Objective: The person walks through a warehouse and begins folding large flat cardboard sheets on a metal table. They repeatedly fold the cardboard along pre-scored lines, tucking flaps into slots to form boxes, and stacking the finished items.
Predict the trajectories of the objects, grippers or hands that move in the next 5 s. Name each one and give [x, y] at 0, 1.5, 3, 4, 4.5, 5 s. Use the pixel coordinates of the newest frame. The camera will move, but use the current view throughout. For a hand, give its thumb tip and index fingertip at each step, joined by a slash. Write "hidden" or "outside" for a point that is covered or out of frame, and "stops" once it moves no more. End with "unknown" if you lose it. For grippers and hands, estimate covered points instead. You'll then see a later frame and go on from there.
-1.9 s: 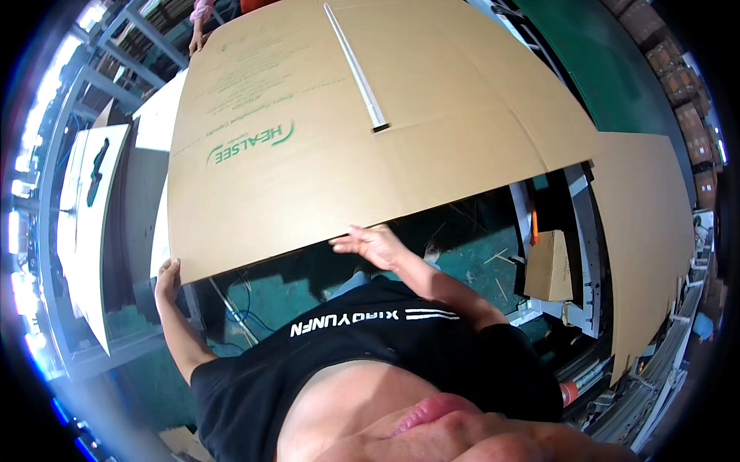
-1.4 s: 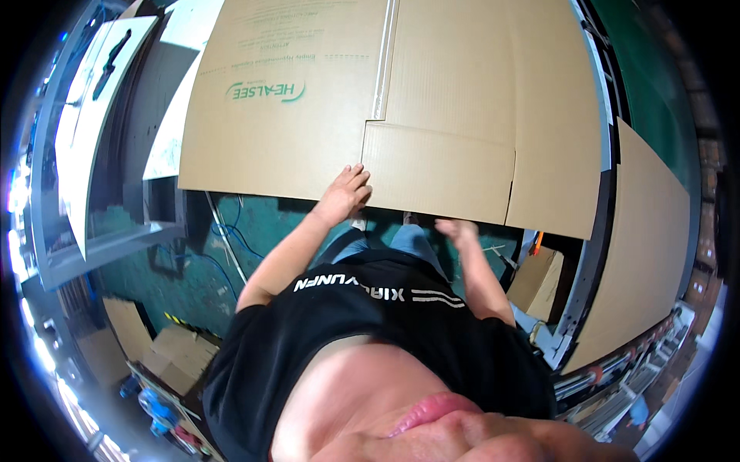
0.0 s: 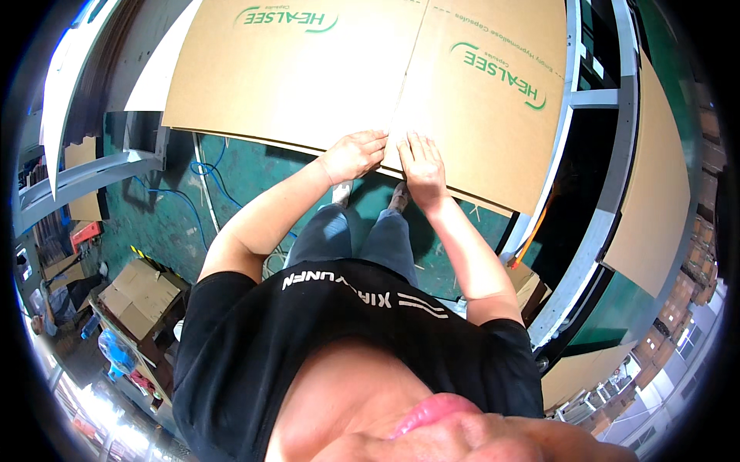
large brown HEALSEE cardboard sheet: [387, 75] [386, 48] [388, 37] outside outside outside
left hand: [377, 166]/[384, 153] [376, 156]/[383, 118] [373, 155]/[390, 117] [479, 192]/[498, 180] [506, 219]/[517, 206] [526, 212]/[533, 198]
right hand: [406, 161]/[402, 139] [388, 158]/[382, 127] [564, 182]/[575, 176] [559, 301]/[568, 303] [587, 260]/[596, 256] [612, 226]/[619, 220]

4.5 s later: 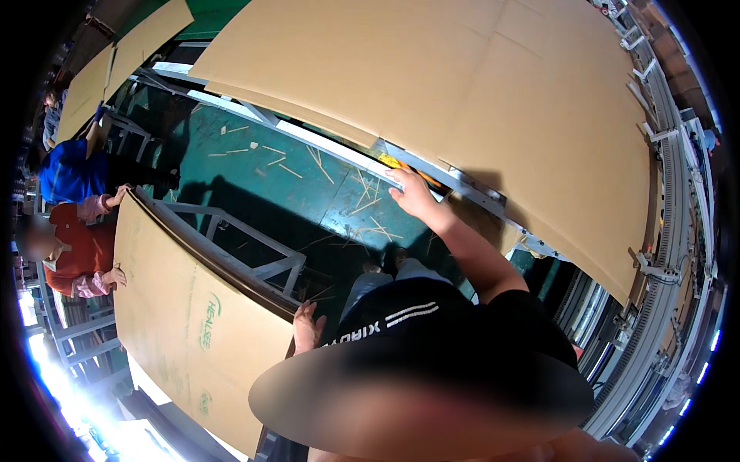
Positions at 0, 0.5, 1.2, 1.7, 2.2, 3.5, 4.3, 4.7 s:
large brown HEALSEE cardboard sheet: [532, 115] [532, 115] [532, 115] [403, 71] [359, 27] [277, 70] [215, 347] [221, 349]
left hand: [323, 318]/[315, 301] [317, 300]/[308, 285] [334, 291]/[322, 281] [327, 303]/[321, 287] [331, 328]/[323, 313] [238, 201]/[240, 195] [256, 429]/[245, 425] [290, 396]/[281, 392]
right hand: [393, 190]/[389, 173] [352, 139]/[346, 123] [356, 96]/[358, 72] [516, 196]/[514, 177] [449, 137]/[434, 126] [390, 54]/[383, 56] [301, 411]/[299, 404] [348, 310]/[345, 302]

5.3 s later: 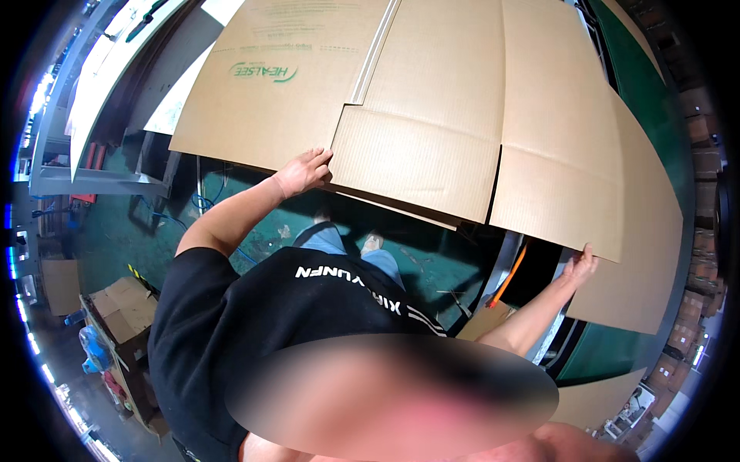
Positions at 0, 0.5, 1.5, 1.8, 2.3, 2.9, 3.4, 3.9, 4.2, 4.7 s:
large brown HEALSEE cardboard sheet: [387, 98] [346, 100] [352, 81] [361, 85] [343, 81] [402, 55] stops
large brown HEALSEE cardboard sheet: [595, 398] [595, 398] [595, 398] [595, 398] [595, 398] [595, 398] [646, 259] [674, 293] [676, 291] [686, 292]
left hand: [321, 182]/[326, 169] [332, 183]/[334, 172] [325, 180]/[337, 153] [324, 182]/[338, 154] [269, 170]/[282, 147] [265, 167]/[266, 155] [406, 190]/[405, 174] [503, 225]/[509, 216] [492, 265]/[498, 257] [475, 274]/[478, 266]
right hand: [586, 243]/[593, 240] [411, 177]/[394, 140] [356, 181]/[348, 161] [480, 186]/[493, 180] [409, 216]/[419, 207] [545, 273]/[556, 268] [573, 307]/[582, 297] [639, 326]/[647, 309] [640, 316]/[647, 300] [646, 281]/[652, 269]

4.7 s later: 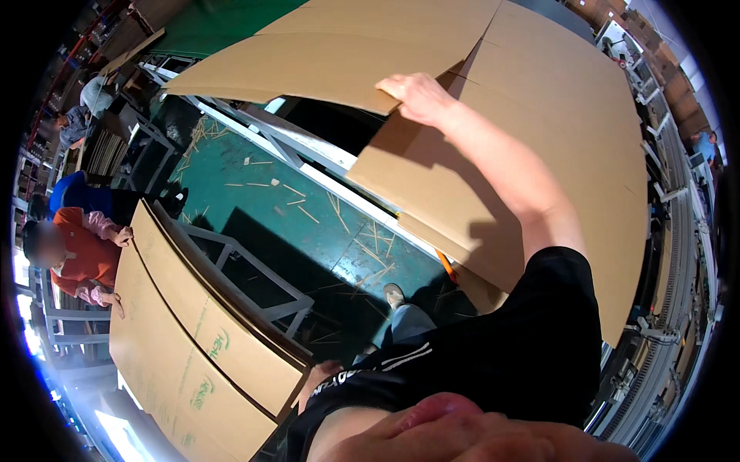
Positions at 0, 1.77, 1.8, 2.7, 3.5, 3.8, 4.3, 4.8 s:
large brown HEALSEE cardboard sheet: [341, 52] outside outside [193, 433] outside outside [185, 453] [191, 425]
left hand: [346, 369]/[345, 355] [222, 433]/[225, 426] [217, 442]/[220, 436] [273, 430]/[266, 426] [271, 430]/[263, 427] [270, 429]/[262, 426] [274, 431]/[258, 425] [270, 429]/[252, 425]
right hand: [410, 97]/[387, 86] [356, 297]/[346, 289] [338, 324]/[327, 314] [306, 417]/[307, 412] [235, 415]/[213, 411] [259, 430]/[240, 431] [272, 421]/[260, 418] [274, 427]/[259, 427]

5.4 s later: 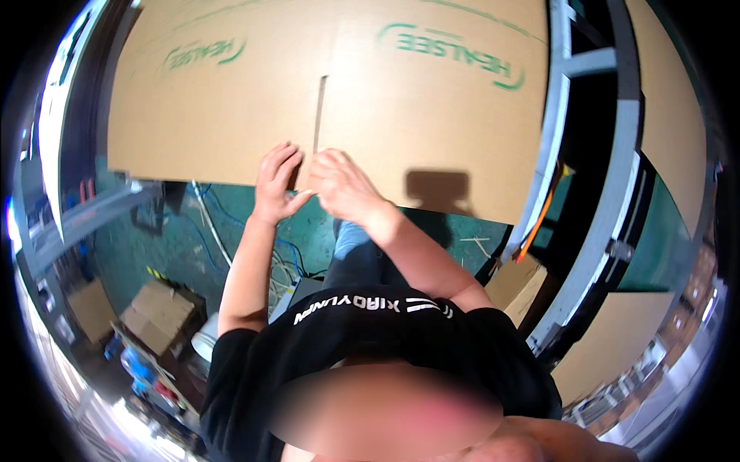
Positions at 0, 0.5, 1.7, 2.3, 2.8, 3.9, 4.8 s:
large brown HEALSEE cardboard sheet: [330, 81] [251, 63] [252, 104] [480, 12] outside [472, 87] [472, 87]
large brown HEALSEE cardboard sheet: [607, 341] [607, 341] [607, 341] [607, 341] [689, 193] [684, 341] [682, 281]
left hand: [314, 188]/[300, 154] [307, 199]/[301, 158] [316, 194]/[314, 167] [307, 189]/[320, 156] [300, 209]/[285, 169] [634, 263]/[633, 260] [469, 190]/[460, 151]
right hand: [319, 191]/[314, 186] [335, 199]/[328, 158] [317, 163]/[311, 159] [479, 191]/[480, 187] [631, 197]/[636, 188] unknown

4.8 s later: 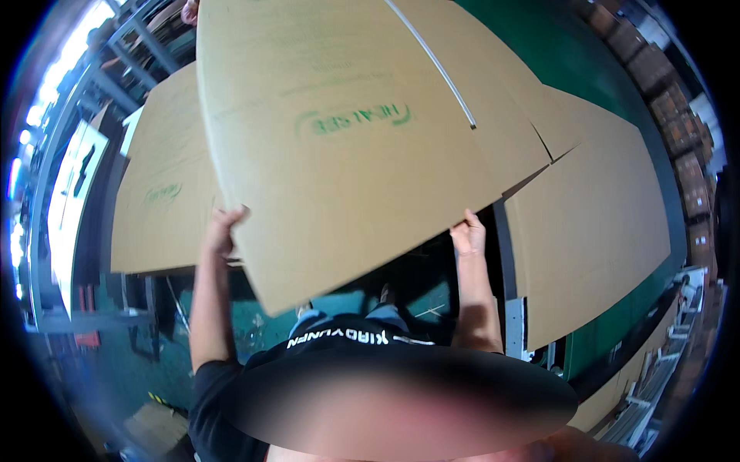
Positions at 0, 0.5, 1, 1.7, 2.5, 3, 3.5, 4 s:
large brown HEALSEE cardboard sheet: [382, 139] [186, 209] [159, 206] [193, 196] [154, 218] [188, 202] [215, 205] [223, 204]
left hand: [242, 211]/[246, 200] [186, 264]/[184, 248] [232, 272]/[232, 259] [229, 274]/[229, 259] [224, 276]/[217, 250] [227, 275]/[224, 255] [214, 291]/[225, 284] [214, 286]/[228, 281]
right hand: [468, 211]/[465, 200] [203, 276]/[202, 277] [315, 278]/[316, 276] [474, 180]/[492, 168] [281, 232]/[282, 212] [353, 162]/[376, 170] [371, 137]/[373, 151] [365, 143]/[380, 159]

